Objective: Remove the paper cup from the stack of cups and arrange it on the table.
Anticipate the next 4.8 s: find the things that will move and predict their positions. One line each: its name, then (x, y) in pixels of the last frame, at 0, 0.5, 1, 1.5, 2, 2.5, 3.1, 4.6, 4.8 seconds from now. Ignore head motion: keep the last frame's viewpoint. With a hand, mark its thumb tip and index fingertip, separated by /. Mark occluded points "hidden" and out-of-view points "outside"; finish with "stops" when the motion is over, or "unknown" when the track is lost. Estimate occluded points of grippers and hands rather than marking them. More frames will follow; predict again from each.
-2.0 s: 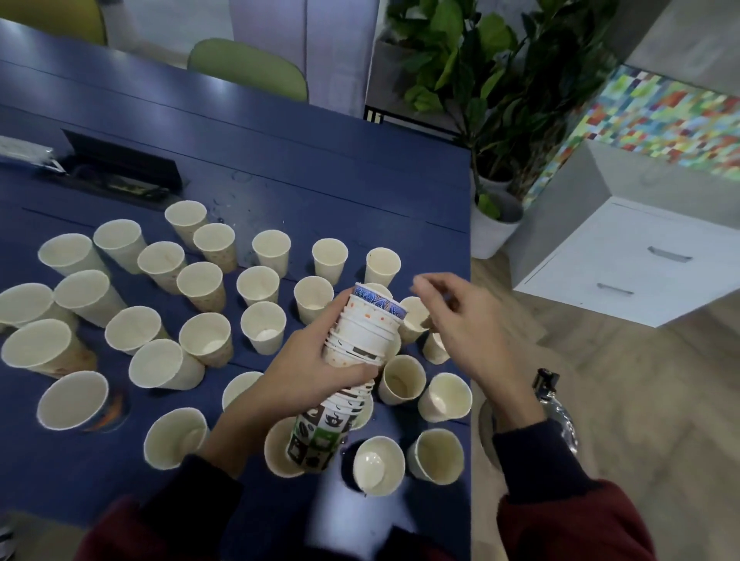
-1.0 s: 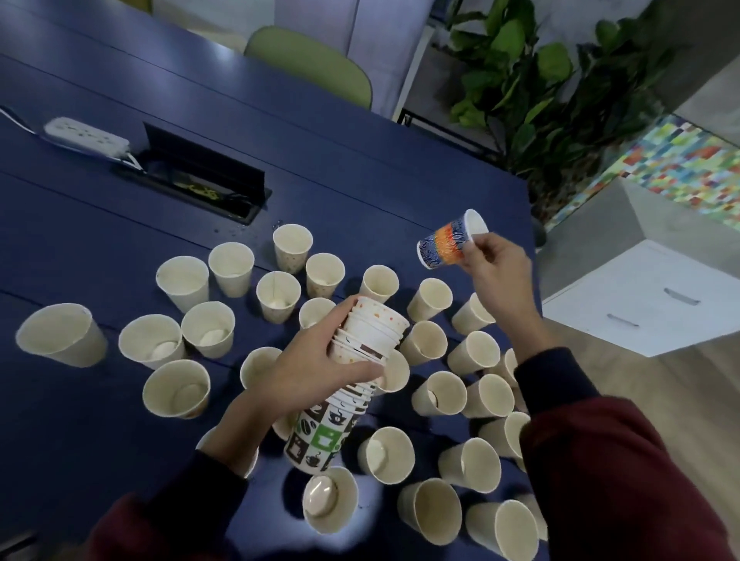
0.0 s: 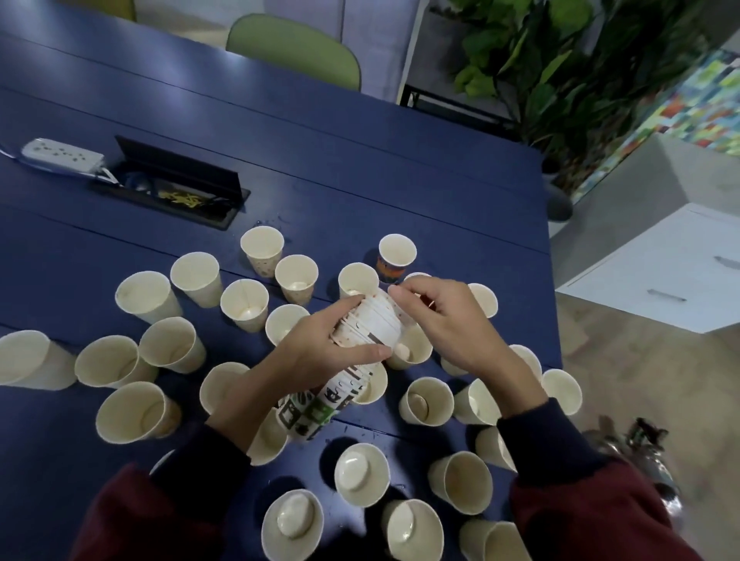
stack of paper cups: (338, 368) (359, 380) (364, 369) (391, 376) (403, 388) (406, 386) (373, 388) (205, 320) (202, 313)
dotted paper cup: (384, 303) (449, 249) (452, 258) (448, 264) stops
cream paper cup: (558, 391) (558, 391) (558, 391) (558, 391) (563, 379) (518, 327) stops
white paper cup: hidden hidden hidden hidden hidden hidden (410, 325) (336, 211) (343, 236)
left hand: (388, 352)/(371, 301) (403, 355)/(382, 307) (411, 338)/(382, 298) (425, 357)/(422, 329) (441, 367)/(436, 331) (447, 364)/(435, 324) (424, 365)/(411, 318) (242, 274)/(247, 266) (233, 266)/(237, 260)
right hand: (391, 288)/(403, 318) (493, 231)/(485, 253) (461, 276)/(448, 268) (565, 336)/(551, 321) (586, 367)/(583, 362) (548, 333)/(549, 337) (421, 309)/(445, 345) (339, 212)/(340, 222) (343, 246)/(338, 241)

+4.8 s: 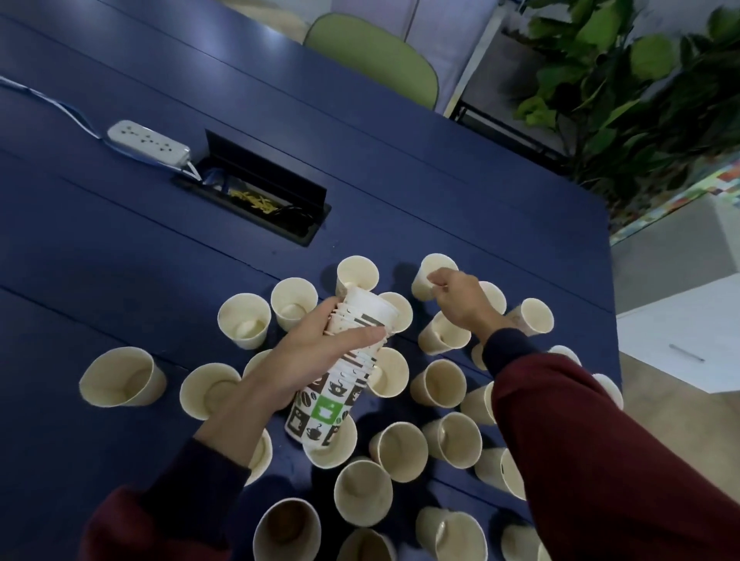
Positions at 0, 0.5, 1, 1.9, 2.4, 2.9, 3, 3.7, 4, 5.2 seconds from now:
stack of paper cups: (340, 370) (333, 377) (254, 392) (110, 456) (193, 447) (244, 509) (234, 503) outside outside (126, 256)
white paper cup: hidden (365, 304) (300, 287) (255, 261) stops
green and brown patterned paper cup: hidden hidden hidden hidden (240, 354) (356, 347) (360, 326) (203, 285) (188, 305) (188, 305)
green and brown patterned paper cup: hidden hidden hidden hidden hidden hidden hidden (75, 299) (64, 286) (329, 248)
left hand: (383, 328)/(371, 313) (386, 339)/(376, 319) (305, 346)/(299, 320) (159, 395)/(158, 371) (253, 394)/(252, 367) (312, 464)/(296, 417) (301, 453)/(286, 414) (21, 330)/(37, 317) outside/(17, 300) (150, 200)/(166, 210)
right hand: (438, 290)/(429, 282) (376, 297)/(373, 329) (296, 287)/(313, 317) (248, 280)/(245, 258) (231, 359)/(238, 386) (393, 336)/(387, 372) (398, 326)/(384, 350) (167, 319)/(177, 321) (146, 297)/(157, 287) (305, 243)/(312, 248)

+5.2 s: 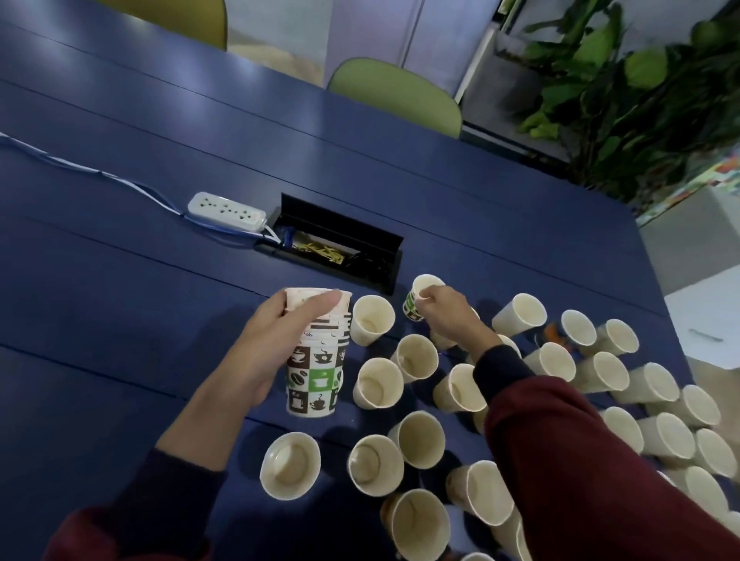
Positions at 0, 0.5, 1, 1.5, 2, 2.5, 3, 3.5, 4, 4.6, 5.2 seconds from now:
stack of paper cups: (316, 353) (346, 373) (434, 473) (355, 552) outside outside outside outside outside outside outside
dotted paper cup: hidden (377, 327) (492, 442) (510, 512) outside (316, 547) stops
left hand: (337, 298)/(334, 300) (392, 317)/(390, 338) (519, 515)/(486, 461) outside/(404, 538) outside outside outside outside outside outside outside
right hand: (419, 300)/(418, 302) (425, 307)/(414, 305) (533, 467)/(520, 482) (572, 524)/(558, 531) outside outside outside outside outside outside outside

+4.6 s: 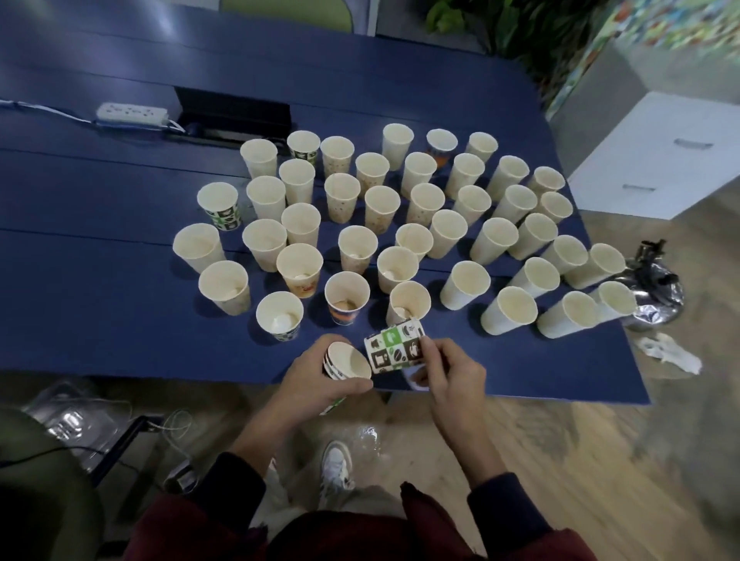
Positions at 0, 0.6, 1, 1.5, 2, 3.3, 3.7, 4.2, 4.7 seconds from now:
stack of paper cups: (342, 370) (343, 346) (341, 348) (341, 348) (341, 348) (390, 341) (419, 341) (506, 365) (607, 376)
green and brown patterned paper cup: (399, 346) (431, 350) (432, 361) (512, 325) (472, 332) (467, 327) stops
green and brown patterned paper cup: (392, 348) (425, 352) (428, 366) (435, 367) (427, 360) (423, 346) stops
left hand: (371, 385)/(352, 349) (382, 345)/(347, 308) (441, 372)/(438, 318) (452, 383)/(437, 346) (437, 386)/(430, 332) (401, 328)/(381, 309) (434, 311)/(419, 310) (526, 332)/(500, 336) (582, 368)/(574, 367)
right hand: (426, 341)/(417, 353) (459, 338)/(451, 361) (437, 331)/(435, 363) (546, 323)/(532, 339) (465, 363)/(474, 342) (377, 369)/(403, 319) (391, 359)/(419, 319) (473, 378)/(511, 346) (591, 393)/(606, 357)

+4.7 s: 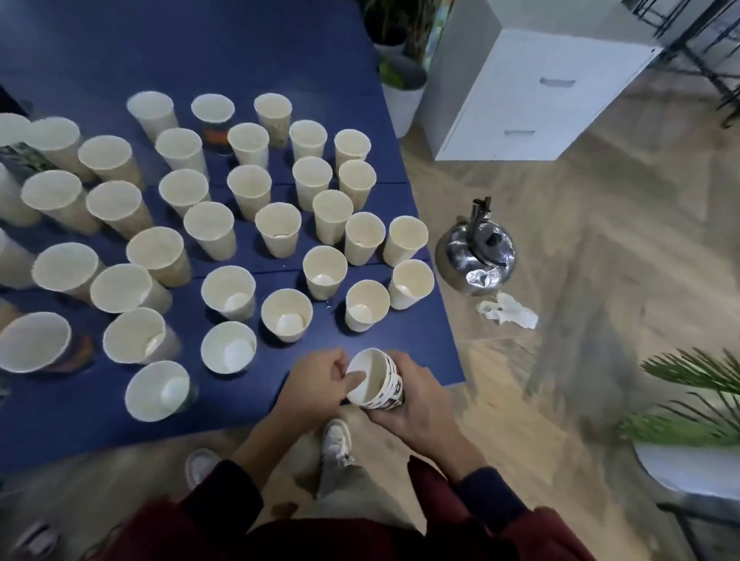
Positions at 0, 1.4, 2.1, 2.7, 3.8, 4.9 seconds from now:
stack of paper cups: (377, 381) (416, 364) (413, 364) (429, 370) (447, 330) (433, 326)
green and brown patterned paper cup: (369, 377) (336, 336) stops
green and brown patterned paper cup: hidden (411, 362) (407, 362) (421, 371) (403, 356) (396, 352)
left hand: (361, 373)/(340, 379) (447, 377)/(415, 342) (441, 381)/(403, 344) (433, 365)/(408, 352) (384, 336)/(375, 333) (346, 360)/(337, 359)
right hand: (360, 404)/(375, 359) (393, 395)/(405, 351) (402, 392)/(406, 353) (408, 390)/(420, 349) (422, 349)/(448, 308) (424, 360)/(443, 316)

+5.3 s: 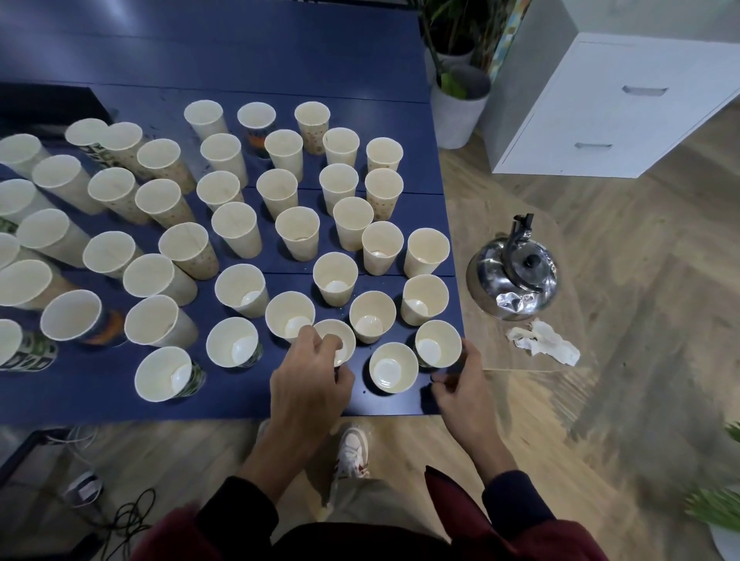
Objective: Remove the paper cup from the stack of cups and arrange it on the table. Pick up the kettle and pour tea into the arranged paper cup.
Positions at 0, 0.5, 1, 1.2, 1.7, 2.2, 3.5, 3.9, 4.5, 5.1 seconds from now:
stack of paper cups: (438, 346) (437, 346) (437, 346) (437, 346) (437, 346) (437, 346) (437, 346) (437, 346) (437, 346) (461, 344)
steel kettle: (513, 276) (513, 276) (513, 276) (513, 276) (513, 276) (515, 274) (531, 270) (551, 304) (551, 337) (535, 329)
left hand: (337, 372)/(331, 360) (413, 297)/(410, 290) (505, 241)/(497, 239) (534, 229)/(521, 222) (525, 213)/(523, 200) (527, 220)/(535, 209) (505, 238)/(499, 234) (463, 325)/(448, 303) (467, 376)/(412, 342) (475, 352)/(443, 324)
right hand: (437, 387)/(451, 343) (465, 366)/(480, 339) (520, 296)/(518, 293) (518, 266)/(520, 264) (521, 254)/(524, 255) (540, 238)/(530, 239) (604, 203)/(584, 236) (644, 230)/(624, 266) (597, 278)/(604, 312) (563, 280)/(589, 313)

